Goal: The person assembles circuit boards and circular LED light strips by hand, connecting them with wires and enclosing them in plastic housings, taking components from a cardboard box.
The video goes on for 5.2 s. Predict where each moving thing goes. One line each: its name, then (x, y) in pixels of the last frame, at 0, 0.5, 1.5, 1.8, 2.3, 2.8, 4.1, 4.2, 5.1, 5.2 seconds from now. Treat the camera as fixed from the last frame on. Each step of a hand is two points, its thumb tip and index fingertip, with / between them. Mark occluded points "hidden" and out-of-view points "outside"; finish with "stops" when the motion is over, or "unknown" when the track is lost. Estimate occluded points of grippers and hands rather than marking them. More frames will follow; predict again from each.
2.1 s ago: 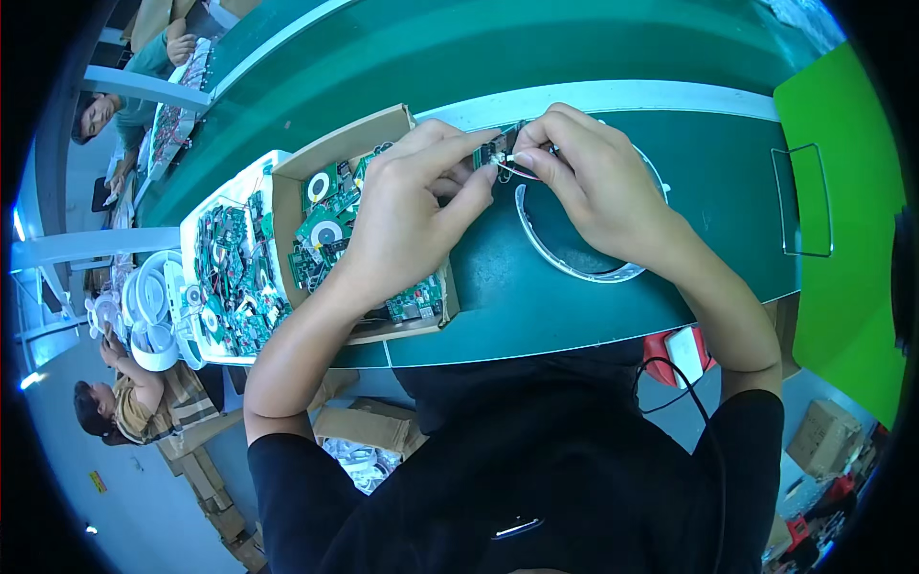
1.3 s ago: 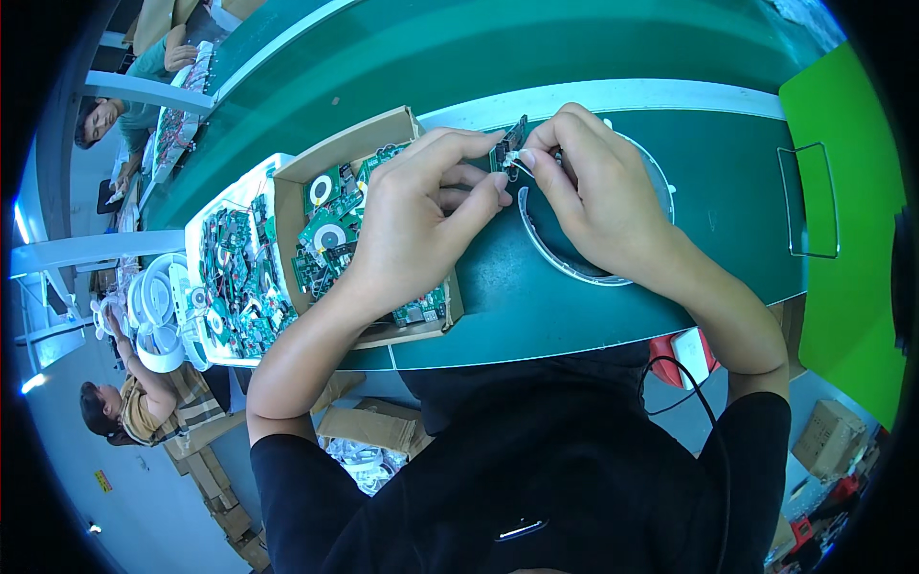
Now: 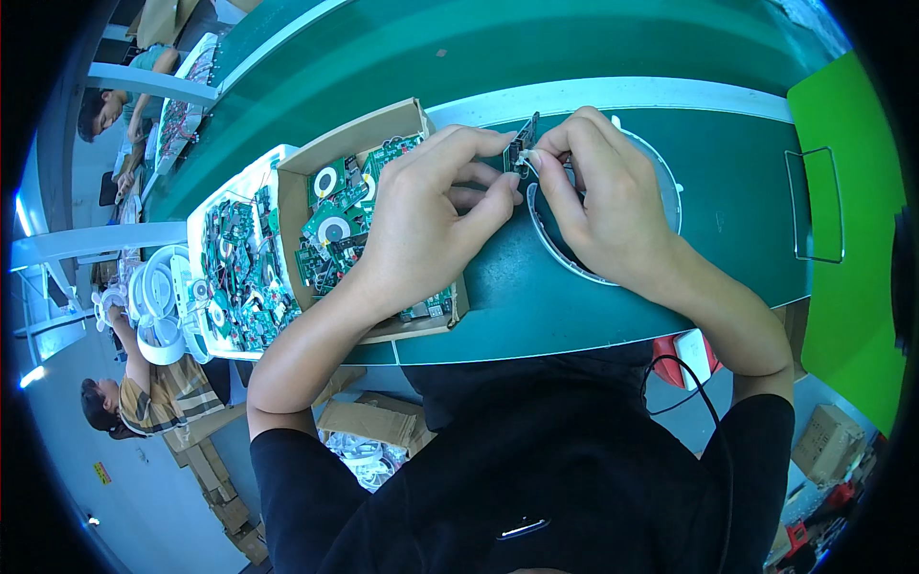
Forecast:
green circuit board with white ring: (521, 146) (519, 147) (516, 154) (517, 152) (519, 151) (531, 159) (490, 149) (492, 153) (516, 162) (516, 162)
white ring-shaped plastic housing with battery: (605, 207) (605, 207) (605, 207) (605, 207) (585, 206) (569, 220) stops
left hand: (500, 185)/(506, 142) (498, 176)/(499, 140) (495, 183)/(492, 154) (494, 173)/(490, 146) (517, 178)/(516, 124) (524, 201)/(537, 122) (502, 171)/(501, 131) (504, 174)/(501, 130) (506, 187)/(517, 129) (506, 189)/(519, 128)
right hand: (540, 163)/(554, 158) (561, 143)/(564, 148) (573, 127)/(584, 124) (560, 158)/(569, 147) (549, 145)/(537, 135) (546, 138)/(527, 143) (544, 153)/(539, 142) (542, 155)/(540, 146) (538, 174)/(543, 167) (539, 173)/(544, 169)

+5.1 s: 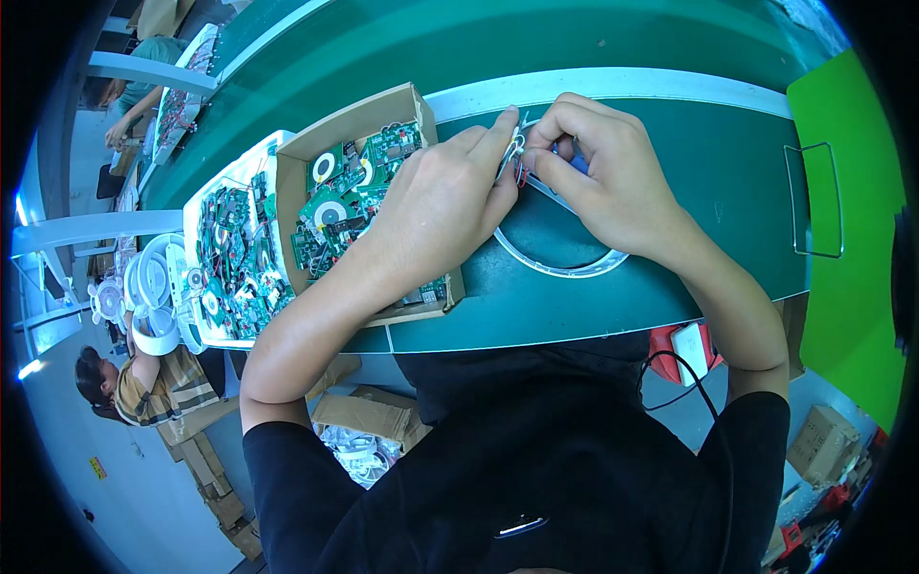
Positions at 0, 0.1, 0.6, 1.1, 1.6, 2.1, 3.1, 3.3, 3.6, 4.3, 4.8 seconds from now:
green circuit board with white ring: (513, 146) (517, 148) (481, 171) (369, 303) (312, 266) outside outside (695, 2) (692, 0) outside outside
white ring-shaped plastic housing with battery: (561, 199) (561, 199) (561, 199) (561, 199) (567, 201) (579, 89) (632, 20) (651, 3) (653, 1) outside outside
left hand: (502, 172)/(514, 115) (503, 174)/(517, 113) (504, 179)/(513, 119) (505, 173)/(515, 119) (505, 175)/(512, 125) (471, 116)/(423, 33) (494, 144)/(479, 88) (496, 146)/(481, 94) (500, 150)/(486, 106) (508, 138)/(497, 128) (388, 173)/(390, 149)
right hand: (535, 158)/(540, 152) (536, 157)/(541, 153) (538, 157)/(543, 152) (562, 133)/(571, 131) (563, 184)/(559, 148) (593, 68)/(593, 48) (645, 29)/(662, 16) (640, 28)/(655, 7) (659, 35)/(673, 23) (576, 106)/(577, 98) (572, 105)/(575, 103)

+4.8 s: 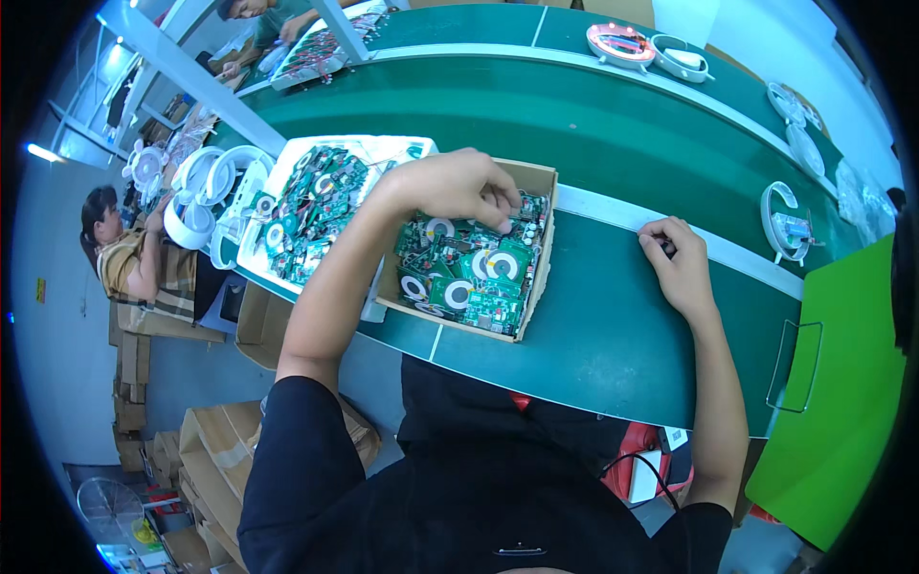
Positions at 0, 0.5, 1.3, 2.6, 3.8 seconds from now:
small white strip: hidden hidden hidden (536, 207) (814, 242)
left hand: (503, 223)/(509, 205) (500, 264)/(503, 241) (522, 224)/(531, 214) (536, 204)/(533, 198) (494, 271)/(493, 241)
right hand: (646, 238)/(648, 237) (642, 242)/(641, 242) (634, 249)/(635, 247) (639, 241)/(639, 241) (678, 202)/(676, 191)

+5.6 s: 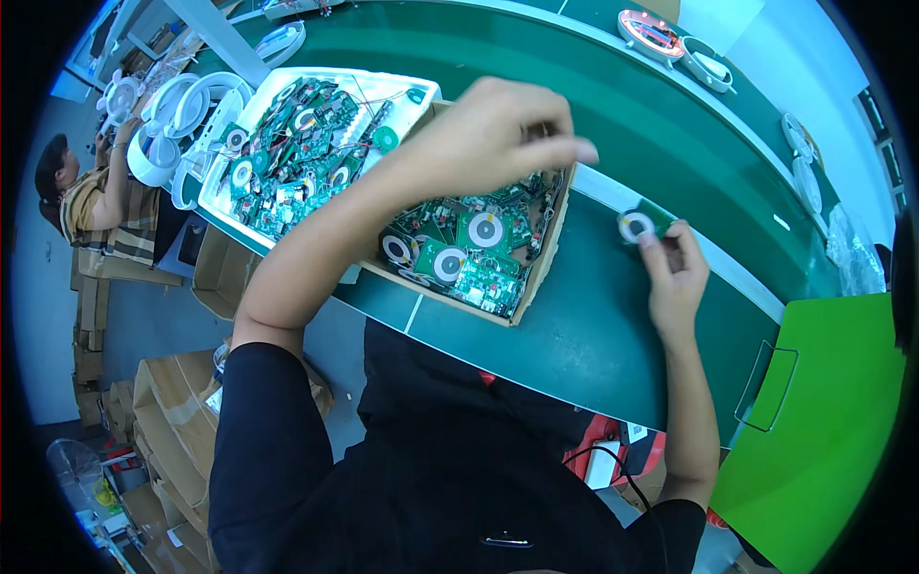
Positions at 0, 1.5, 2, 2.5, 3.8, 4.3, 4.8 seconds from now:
green circuit board with white ring: (642, 225) (755, 211) (631, 251) (594, 209) (609, 249) (606, 233) (619, 245)
white ring-shaped plastic housing with battery: (280, 44) (645, 288) (636, 319) stops
left hand: (584, 159)/(558, 145) (605, 359)/(613, 350) (630, 242)/(625, 214) (595, 196)/(582, 198) (583, 266)/(637, 240) (593, 222)/(604, 207) (590, 275)/(636, 231)
right hand: (642, 238)/(650, 236) (764, 220)/(759, 219) (643, 256)/(636, 250) (592, 286)/(592, 274) (622, 265)/(624, 265) stops

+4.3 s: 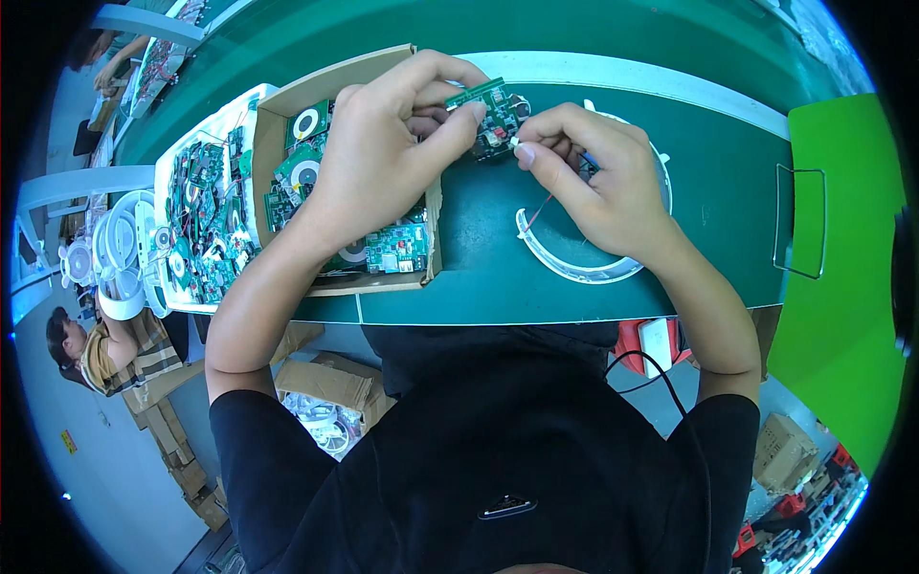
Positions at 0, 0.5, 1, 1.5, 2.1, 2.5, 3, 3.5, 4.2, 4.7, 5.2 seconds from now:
green circuit board with white ring: (490, 118) (508, 124) (511, 127) (504, 139) (526, 135) (530, 138) (527, 151) (526, 150) (542, 143) (526, 140) (519, 157)
left hand: (469, 114)/(477, 89) (495, 177)/(525, 95) (493, 158)/(508, 109) (490, 162)/(513, 125) (493, 173)/(520, 130) (496, 179)/(522, 130) (497, 180)/(525, 140) (499, 178)/(522, 138) (502, 178)/(538, 131) (506, 163)/(519, 132) (506, 176)/(520, 144)
right hand: (527, 152)/(530, 144) (530, 147)/(535, 140) (528, 157)/(530, 148) (530, 162)/(535, 154) (532, 168)/(543, 166) (533, 175)/(548, 176) (538, 173)/(552, 171) (540, 174)/(556, 175) (542, 168)/(552, 175) (536, 159)/(542, 159) (539, 159)/(536, 131)

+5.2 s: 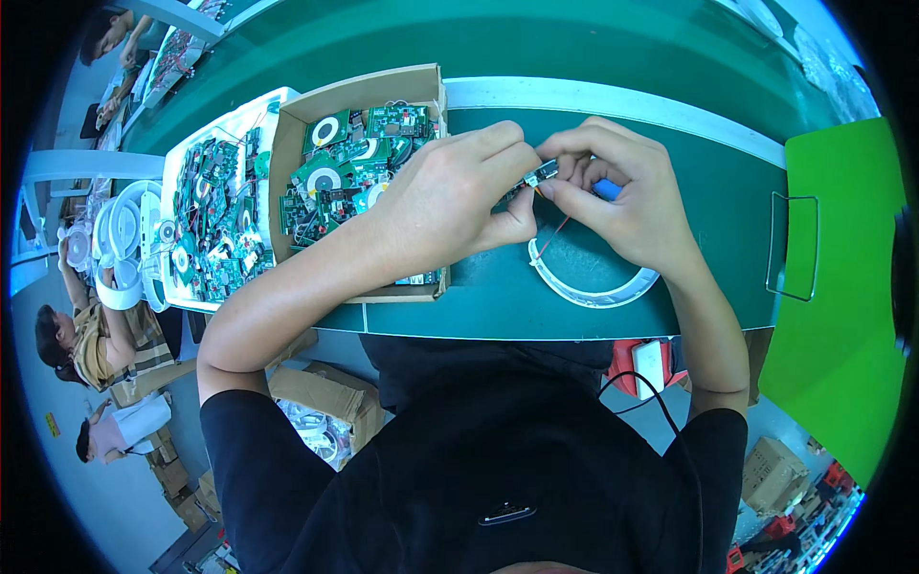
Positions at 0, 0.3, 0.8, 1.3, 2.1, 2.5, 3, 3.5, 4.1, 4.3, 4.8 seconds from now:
green circuit board with white ring: (531, 179) (533, 186) (534, 186) (519, 140) (537, 150) (548, 157) (529, 140) (523, 142) (506, 129) (532, 142) (542, 148)
left hand: (518, 197)/(533, 166) (515, 202)/(530, 174) (520, 203)/(534, 176) (512, 159)/(517, 137) (518, 177)/(539, 138) (522, 189)/(550, 147) (510, 159)/(523, 133) (516, 155)/(520, 140) (515, 149)/(499, 136) (535, 160)/(529, 138) (541, 166)/(550, 131)
right hand: (549, 182)/(548, 156) (548, 191)/(547, 172) (554, 196)/(552, 179) (556, 248)/(552, 234) (560, 166)/(563, 168) (563, 165)/(551, 179) (562, 216)/(566, 204) (554, 190)/(553, 180) (579, 141)/(579, 132) (570, 152)/(569, 142) (572, 154)/(576, 155)

